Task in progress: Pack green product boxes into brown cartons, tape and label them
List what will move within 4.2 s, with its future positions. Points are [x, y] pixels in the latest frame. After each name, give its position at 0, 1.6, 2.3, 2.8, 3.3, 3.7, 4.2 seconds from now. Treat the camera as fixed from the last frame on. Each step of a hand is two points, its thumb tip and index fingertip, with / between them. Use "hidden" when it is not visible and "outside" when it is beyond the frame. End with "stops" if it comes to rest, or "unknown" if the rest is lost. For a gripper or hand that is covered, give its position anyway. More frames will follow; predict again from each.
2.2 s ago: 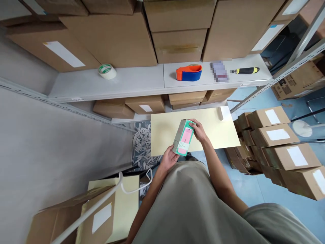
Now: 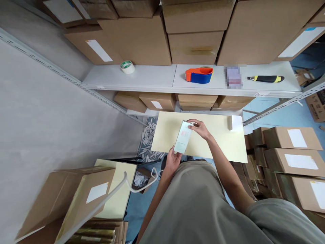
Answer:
green product box: [183, 138] [183, 133] [187, 138] [187, 138] [183, 136] [173, 134] [165, 133]
left hand: [175, 146]/[177, 144] [178, 138]/[176, 136] [184, 135]/[180, 131] [183, 132]/[177, 132] [174, 144]/[178, 146] [170, 145]/[166, 144] [165, 144]/[161, 139]
right hand: [188, 126]/[187, 123] [184, 138]/[184, 132] [192, 128]/[192, 136] [193, 132]/[192, 138] [184, 124]/[185, 121] [176, 126]/[177, 121] unknown

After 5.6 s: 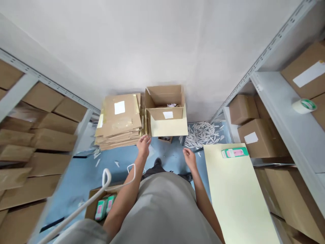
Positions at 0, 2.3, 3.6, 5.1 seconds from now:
small brown carton: [121, 114] [267, 217] [268, 210] [265, 213]
left hand: [149, 135]/[146, 136] [245, 171]/[247, 169] unknown
right hand: [183, 150]/[182, 149] outside outside/[279, 232] [272, 236]/[272, 229]

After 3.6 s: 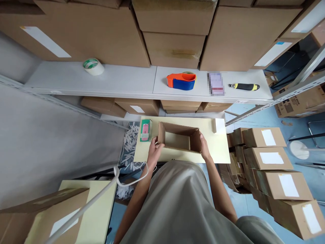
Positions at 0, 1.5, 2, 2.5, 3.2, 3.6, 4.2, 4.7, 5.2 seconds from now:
orange and blue tape dispenser: [182, 81] [182, 81] [182, 81] [182, 81] [182, 81] [182, 81] [179, 81] [185, 100] [185, 134]
right hand: [200, 135]/[196, 128] [196, 139]/[196, 132] [199, 140]/[193, 137] [202, 138]/[191, 139] [195, 131]/[194, 132] [194, 133]/[194, 134] [182, 87]/[183, 79] [179, 108]/[181, 104] [179, 142]/[180, 140]

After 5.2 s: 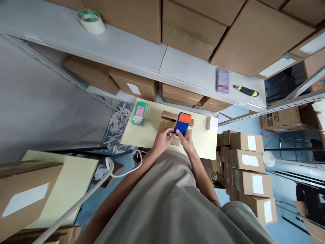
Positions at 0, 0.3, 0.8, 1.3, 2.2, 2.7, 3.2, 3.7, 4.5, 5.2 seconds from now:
small brown carton: [172, 123] [172, 123] [172, 123] [172, 123] [172, 123] [172, 123] [172, 123] [175, 127] [178, 127] [177, 129]
orange and blue tape dispenser: [183, 124] [179, 130] [178, 136] [179, 137] [191, 118] [190, 123] [188, 124] [187, 126] [205, 135] [199, 135]
left hand: [175, 133]/[175, 132] [172, 130]/[172, 124] [175, 125]/[173, 126] [170, 125]/[168, 127] [153, 109]/[151, 113] [154, 116]/[152, 119] unknown
right hand: [177, 129]/[176, 129] [176, 136]/[176, 133] [178, 143]/[179, 138] [179, 140]/[184, 141] [189, 118]/[195, 122] [186, 123]/[193, 127] [183, 124]/[191, 127] [183, 126]/[190, 129] [199, 135]/[207, 137] [198, 134]/[201, 137]

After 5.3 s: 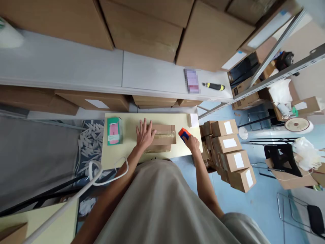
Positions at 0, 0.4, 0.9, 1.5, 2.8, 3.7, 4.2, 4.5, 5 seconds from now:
orange and blue tape dispenser: [185, 135] [184, 130] [167, 90] [154, 73] [158, 78] stops
left hand: [155, 131]/[152, 121] [176, 137]/[177, 123] [169, 110]/[163, 92] [165, 99]/[155, 79] [148, 133]/[147, 136] [145, 143]/[147, 142] [135, 131]/[141, 131] [139, 138]/[146, 142] [158, 138]/[141, 132]
right hand: [184, 137]/[187, 139] [182, 133]/[184, 133] [166, 97]/[173, 94] [154, 79]/[159, 74] [173, 132]/[173, 129] [179, 144]/[174, 140] [184, 129]/[178, 129] [183, 132]/[176, 136] [168, 139]/[178, 130]

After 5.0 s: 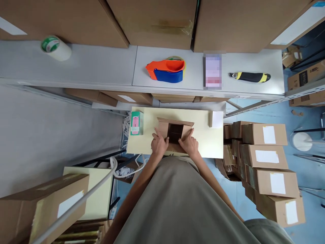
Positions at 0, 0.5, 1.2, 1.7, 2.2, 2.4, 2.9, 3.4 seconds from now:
small brown carton: [174, 134] [177, 139] [136, 175] [81, 224] [72, 223] [69, 224] [56, 233] [56, 233]
left hand: [169, 136]/[155, 127] [154, 144]/[151, 143] [119, 189]/[121, 185] outside/[83, 242] outside/[78, 239] outside outside outside
right hand: [180, 139]/[193, 129] [193, 139]/[193, 138] [149, 176]/[156, 165] [89, 209]/[97, 194] [72, 209]/[85, 201] [71, 210]/[82, 199] [26, 223]/[26, 222] [65, 200]/[71, 197]

